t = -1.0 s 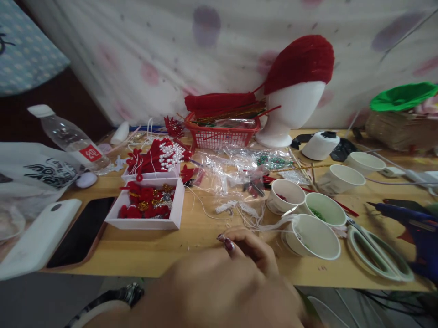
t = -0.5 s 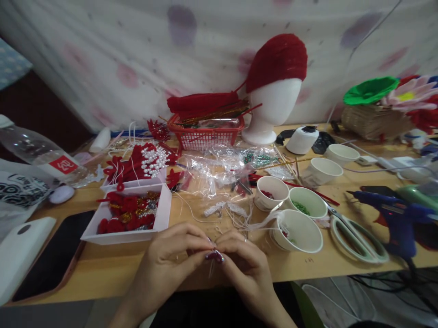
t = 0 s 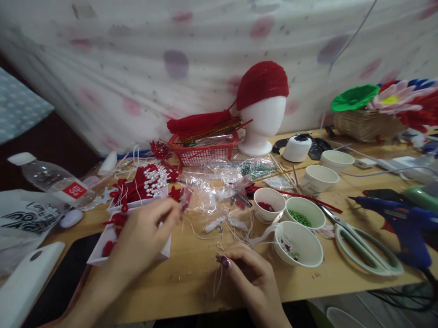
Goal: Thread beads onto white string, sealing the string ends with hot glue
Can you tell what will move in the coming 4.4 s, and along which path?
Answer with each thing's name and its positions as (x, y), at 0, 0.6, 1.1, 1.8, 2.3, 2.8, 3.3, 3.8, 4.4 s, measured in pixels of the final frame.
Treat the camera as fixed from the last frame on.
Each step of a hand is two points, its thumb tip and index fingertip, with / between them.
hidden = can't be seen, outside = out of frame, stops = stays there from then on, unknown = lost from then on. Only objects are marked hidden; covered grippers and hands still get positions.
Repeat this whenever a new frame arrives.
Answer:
white string: (219, 272) (214, 285) (217, 284) (219, 277) (221, 270) (223, 272) (227, 268) (231, 263) (229, 259)
left hand: (182, 207)/(182, 217) (204, 195)/(206, 193) (212, 197)/(211, 193) (202, 198)/(199, 201) (283, 193)/(292, 200) (303, 214)/(311, 222) (312, 202)/(305, 209) (239, 230)/(243, 232) (232, 236)/(238, 240)
right hand: (223, 259)/(218, 267) (214, 269)/(213, 281) outside outside outside outside unknown

